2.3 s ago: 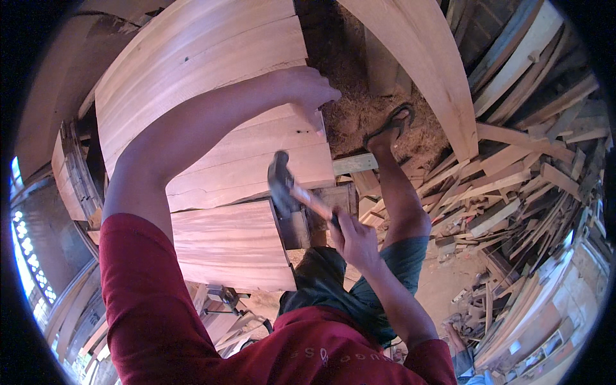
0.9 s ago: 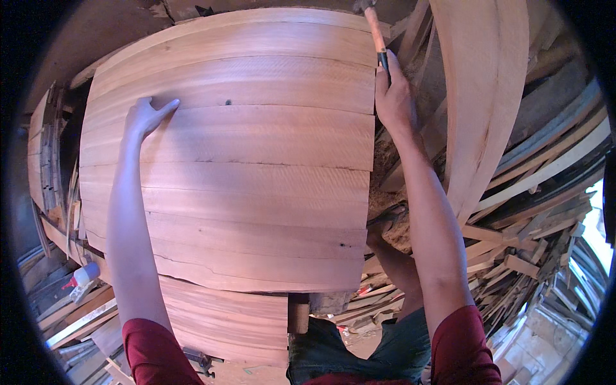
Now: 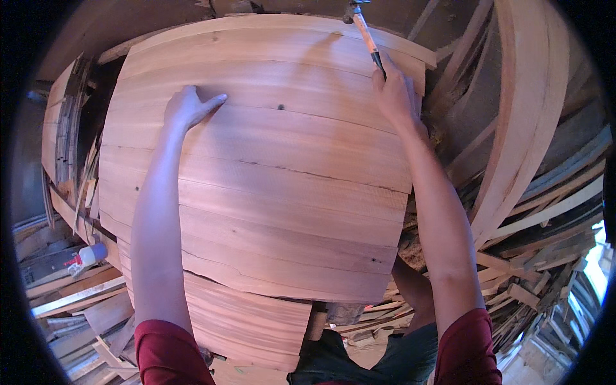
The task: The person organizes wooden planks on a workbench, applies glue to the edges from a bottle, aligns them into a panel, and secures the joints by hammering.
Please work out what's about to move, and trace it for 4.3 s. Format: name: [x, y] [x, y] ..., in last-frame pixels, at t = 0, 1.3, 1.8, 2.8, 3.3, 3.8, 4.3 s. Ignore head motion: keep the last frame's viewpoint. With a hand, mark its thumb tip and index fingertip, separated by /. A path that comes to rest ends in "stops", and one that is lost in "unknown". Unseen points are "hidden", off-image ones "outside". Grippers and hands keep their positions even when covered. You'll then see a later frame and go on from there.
claw hammer with orange and black handle: [367, 37] [436, 81] [425, 114] [420, 213] [392, 195] [401, 164] [406, 162]
left hand: [225, 98]/[194, 92] [221, 98]/[189, 91] [219, 97]/[188, 91] [405, 124]/[407, 112] [435, 161]/[431, 153] [423, 171]/[419, 158] [417, 179]/[411, 162]
right hand: [377, 70]/[379, 56] [439, 118]/[445, 104] [429, 154]/[436, 137] [420, 248]/[428, 232] [410, 232]/[416, 213] [412, 208]/[419, 188] [411, 206]/[422, 183]

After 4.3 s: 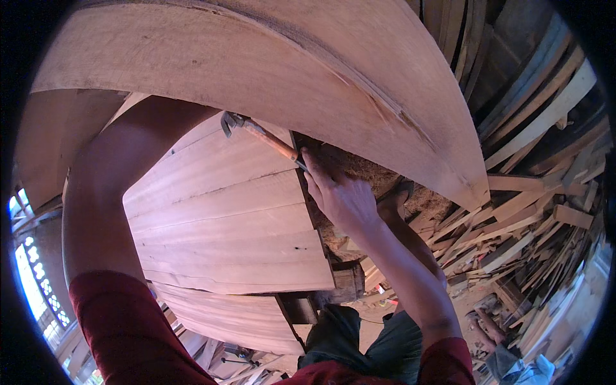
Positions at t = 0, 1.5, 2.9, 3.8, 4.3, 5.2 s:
claw hammer with orange and black handle: [269, 140] [290, 224] [377, 247] [283, 126] [263, 51] [236, 34]
left hand: [296, 148]/[297, 128] [293, 177]/[288, 146] [316, 210]/[312, 177] [334, 202]/[313, 167] [314, 118]/[299, 92] [307, 118]/[303, 83]
right hand: [307, 179]/[304, 149] [334, 260]/[328, 232] [384, 281]/[390, 257] [316, 166]/[320, 139] [290, 84]/[295, 61] [257, 44]/[262, 31]

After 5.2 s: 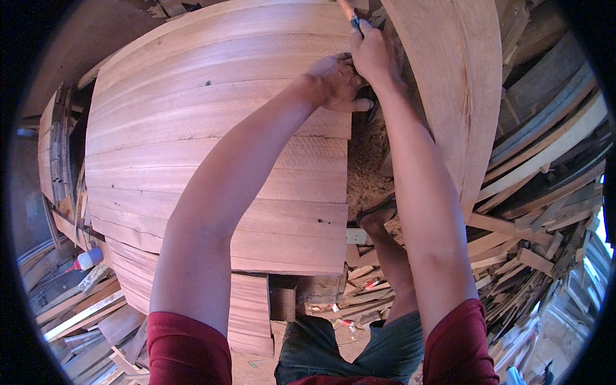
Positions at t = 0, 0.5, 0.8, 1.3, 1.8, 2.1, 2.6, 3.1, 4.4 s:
claw hammer with orange and black handle: [347, 10] [345, 5] [316, 0] [310, 1] [377, 4] [365, 10] [367, 14] [382, 115] [379, 52]
left hand: [372, 105]/[375, 76] [376, 106]/[374, 77] [380, 109]/[379, 84] [381, 103]/[379, 82] [377, 108]/[377, 81] [333, 128]/[333, 100] [283, 158]/[284, 133] [279, 170]/[276, 149] [347, 176]/[378, 124]
right hand: [362, 27]/[367, 21] [355, 21]/[360, 15] [322, 15]/[326, 9] [317, 12]/[319, 12] [378, 26]/[382, 25] [368, 29]/[372, 29] [374, 37]/[378, 36] [393, 164]/[399, 147] [388, 101]/[395, 85]

